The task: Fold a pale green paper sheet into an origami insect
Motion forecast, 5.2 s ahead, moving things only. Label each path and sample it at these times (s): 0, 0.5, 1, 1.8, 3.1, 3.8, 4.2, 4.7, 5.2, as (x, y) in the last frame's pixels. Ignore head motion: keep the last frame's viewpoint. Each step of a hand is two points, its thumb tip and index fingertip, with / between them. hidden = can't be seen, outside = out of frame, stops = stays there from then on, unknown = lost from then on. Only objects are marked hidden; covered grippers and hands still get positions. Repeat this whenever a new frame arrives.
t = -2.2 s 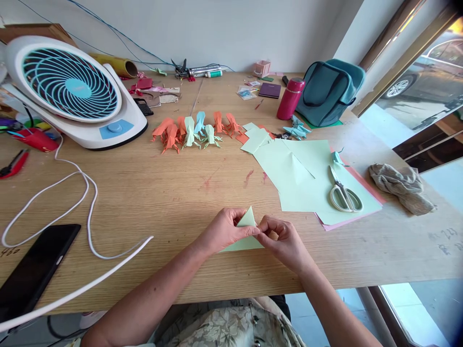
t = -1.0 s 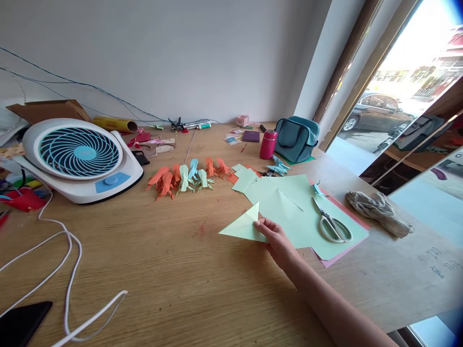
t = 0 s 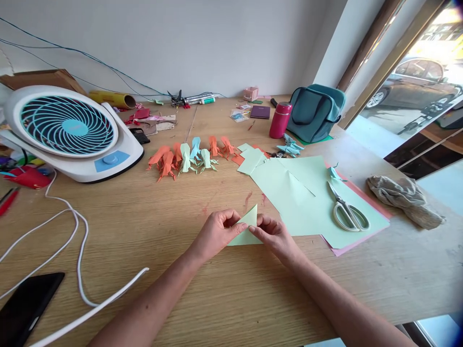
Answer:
pale green folded paper triangle: (247, 229) (244, 236) (242, 239) (225, 224) (250, 228) (246, 224) (238, 240) (239, 256) (240, 256)
left hand: (250, 224)/(238, 231) (250, 223)/(239, 231) (247, 222)/(236, 231) (228, 209)/(219, 217) (230, 205)/(231, 209) (231, 204)/(229, 219) (243, 222)/(229, 238) (237, 228)/(240, 244) (224, 217)/(244, 234)
right hand: (250, 228)/(256, 233) (248, 230)/(258, 238) (247, 231)/(259, 237) (252, 226)/(261, 235) (257, 220)/(268, 232) (256, 220)/(260, 233) (255, 227)/(258, 226) (260, 261)/(247, 254) (256, 262)/(248, 245)

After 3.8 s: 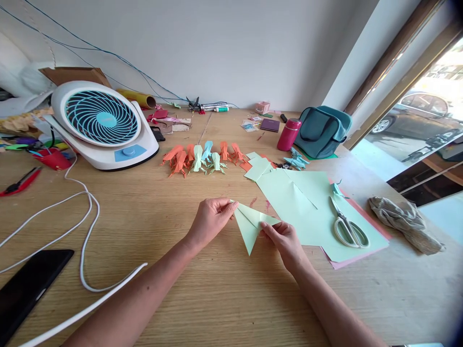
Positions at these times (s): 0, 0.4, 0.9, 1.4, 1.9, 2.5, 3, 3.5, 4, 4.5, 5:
pale green folded paper triangle: (251, 225) (242, 239) (241, 255) (241, 256) (241, 256) (243, 256) (246, 256) (245, 255) (246, 255) (246, 255) (250, 254)
left hand: (240, 203)/(235, 217) (249, 221)/(234, 236) (242, 228)/(242, 244) (231, 215)/(247, 235) (243, 244)/(244, 244) (244, 249)/(250, 251) (243, 258)/(254, 254) (241, 258)/(252, 256) (240, 260)/(251, 256) (243, 259)/(251, 255) (247, 262)/(253, 248)
right hand: (261, 222)/(262, 236) (259, 229)/(261, 229) (260, 262)/(248, 254) (255, 264)/(249, 246) (253, 263)/(249, 243) (253, 261)/(249, 246) (254, 263)/(249, 249) (253, 263)/(250, 246) (260, 266)/(255, 263) (261, 272)/(261, 276) (267, 280)/(273, 289)

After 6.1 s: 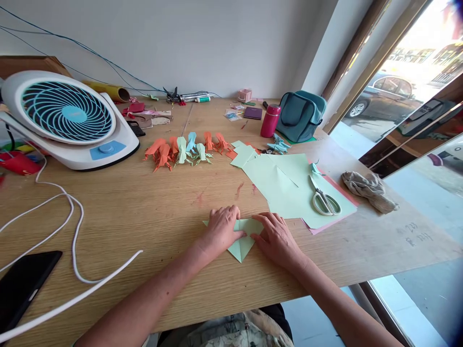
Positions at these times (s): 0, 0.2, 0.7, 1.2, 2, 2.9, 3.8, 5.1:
pale green folded paper triangle: (241, 236) (239, 239) (230, 224) (230, 198) (238, 207) (229, 199) (229, 198) (231, 208)
left hand: (243, 233)/(238, 221) (242, 231)/(241, 226) (226, 208)/(226, 201) (240, 199)/(240, 200) (244, 210)/(240, 210) (238, 201)/(234, 201) (240, 201)/(236, 199) (241, 210)/(237, 210)
right hand: (254, 233)/(252, 219) (255, 228)/(253, 222) (244, 218)/(253, 225) (247, 203)/(253, 214) (246, 207)/(250, 216) (243, 211)/(251, 219) (246, 207)/(252, 218) (247, 206)/(250, 217)

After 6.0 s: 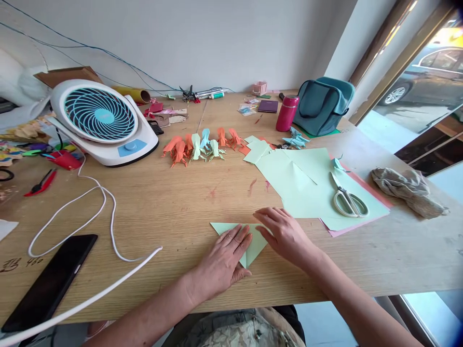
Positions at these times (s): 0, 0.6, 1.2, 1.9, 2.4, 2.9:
pale green folded paper triangle: (245, 240) (245, 239) (243, 238) (238, 235) (220, 234) (228, 228)
left hand: (250, 272)/(254, 238) (259, 280)/(252, 233) (259, 275)/(253, 235) (255, 264)/(246, 229) (238, 260)/(233, 228) (237, 238)/(236, 221)
right hand: (259, 227)/(253, 219) (253, 260)/(251, 233) (258, 251)/(260, 227) (301, 243)/(310, 226) (246, 213)/(248, 196) (252, 198)/(249, 200)

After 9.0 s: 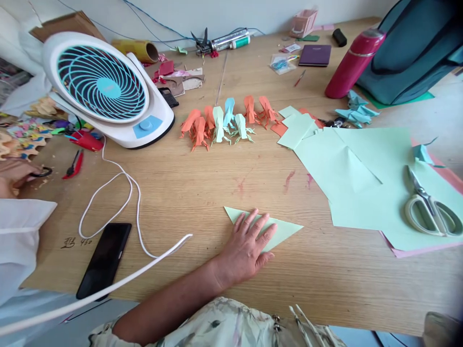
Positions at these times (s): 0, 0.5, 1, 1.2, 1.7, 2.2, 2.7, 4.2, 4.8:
left hand: (274, 255)/(276, 227) (281, 260)/(279, 225) (274, 248)/(278, 225) (275, 248)/(276, 224) (274, 247)/(274, 223) (273, 246)/(275, 223) (277, 248)/(278, 222) (263, 238)/(267, 225) (263, 236)/(268, 221)

